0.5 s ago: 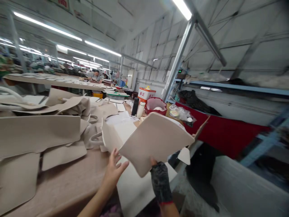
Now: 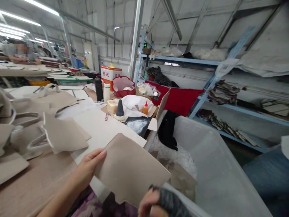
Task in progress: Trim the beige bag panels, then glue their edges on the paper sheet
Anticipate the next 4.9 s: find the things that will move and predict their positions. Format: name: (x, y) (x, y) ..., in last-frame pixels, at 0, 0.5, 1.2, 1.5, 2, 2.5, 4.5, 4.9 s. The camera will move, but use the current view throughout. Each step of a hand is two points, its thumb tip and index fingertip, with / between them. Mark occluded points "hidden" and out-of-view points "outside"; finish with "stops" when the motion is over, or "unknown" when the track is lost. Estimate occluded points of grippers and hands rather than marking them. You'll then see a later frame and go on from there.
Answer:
beige bag panel with handle: (130, 171) (133, 180) (141, 189) (140, 190) (138, 187) (139, 180) (140, 191) (148, 193)
left hand: (108, 153)/(110, 152) (117, 147)/(117, 149) (153, 167)/(143, 176) (150, 167)/(146, 178) (146, 166)/(144, 178) (138, 160)/(135, 171) (144, 174)/(148, 174) (149, 176)/(150, 177)
right hand: (156, 173)/(151, 174) (147, 161)/(146, 163) (148, 169)/(149, 171) (146, 171)/(147, 173) (145, 170)/(147, 173) (153, 164)/(156, 168) unknown

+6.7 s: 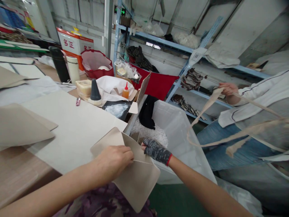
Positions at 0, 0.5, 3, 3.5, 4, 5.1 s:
beige bag panel with handle: (130, 170) (126, 169) (120, 169) hidden hidden hidden
beige bag panel with handle: (22, 127) (22, 127) (22, 127) (6, 131) (32, 125) (109, 159)
left hand: (131, 159)/(128, 164) (133, 156)/(130, 158) (112, 156)/(112, 159) (10, 134)/outside outside (99, 149)/(99, 145)
right hand: (142, 147)/(142, 148) (137, 156)/(133, 142) unknown

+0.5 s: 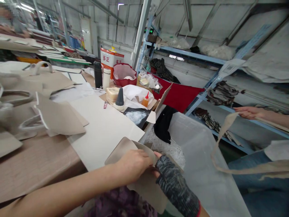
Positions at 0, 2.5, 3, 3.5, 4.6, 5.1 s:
beige bag panel with handle: (59, 118) (59, 118) (62, 121) (77, 119) (127, 164) hidden
left hand: (151, 168)/(148, 169) (132, 162)/(131, 165) (66, 123)/(61, 115) (54, 123)/(53, 114) (120, 152)/(120, 147) (77, 129)/(72, 125)

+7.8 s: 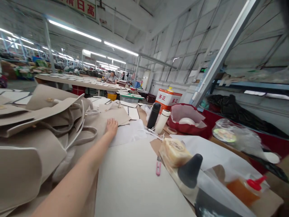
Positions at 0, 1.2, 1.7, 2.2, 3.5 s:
beige bag panel with handle: (115, 118) hidden (144, 208) hidden hidden
left hand: (119, 126)/(118, 121) (132, 148)/(136, 139) (139, 163)/(134, 162) outside unknown

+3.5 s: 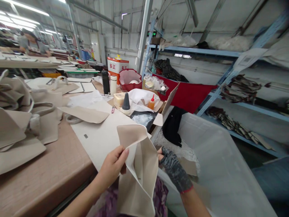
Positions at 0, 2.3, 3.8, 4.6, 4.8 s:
beige bag panel with handle: (138, 169) (141, 169) (145, 156) hidden hidden
beige bag panel with handle: (85, 114) (85, 114) (85, 114) (86, 115) (105, 137)
left hand: (133, 152)/(128, 163) (146, 151)/(143, 157) (124, 142)/(124, 143) (89, 116)/(93, 117) (114, 141)/(116, 141)
right hand: (155, 155)/(155, 159) (161, 144)/(161, 150) unknown

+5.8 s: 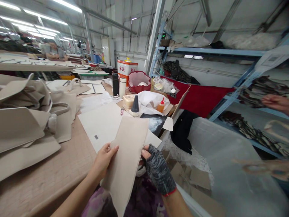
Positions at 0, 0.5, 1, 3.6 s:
beige bag panel with handle: (126, 160) (123, 172) (124, 175) (131, 159)
left hand: (119, 147)/(117, 145) (135, 151)/(128, 159) (131, 152)/(127, 160) (125, 150)/(129, 152)
right hand: (141, 149)/(139, 152) (133, 152)/(133, 158) (130, 154)/(130, 157) (155, 140)/(154, 139)

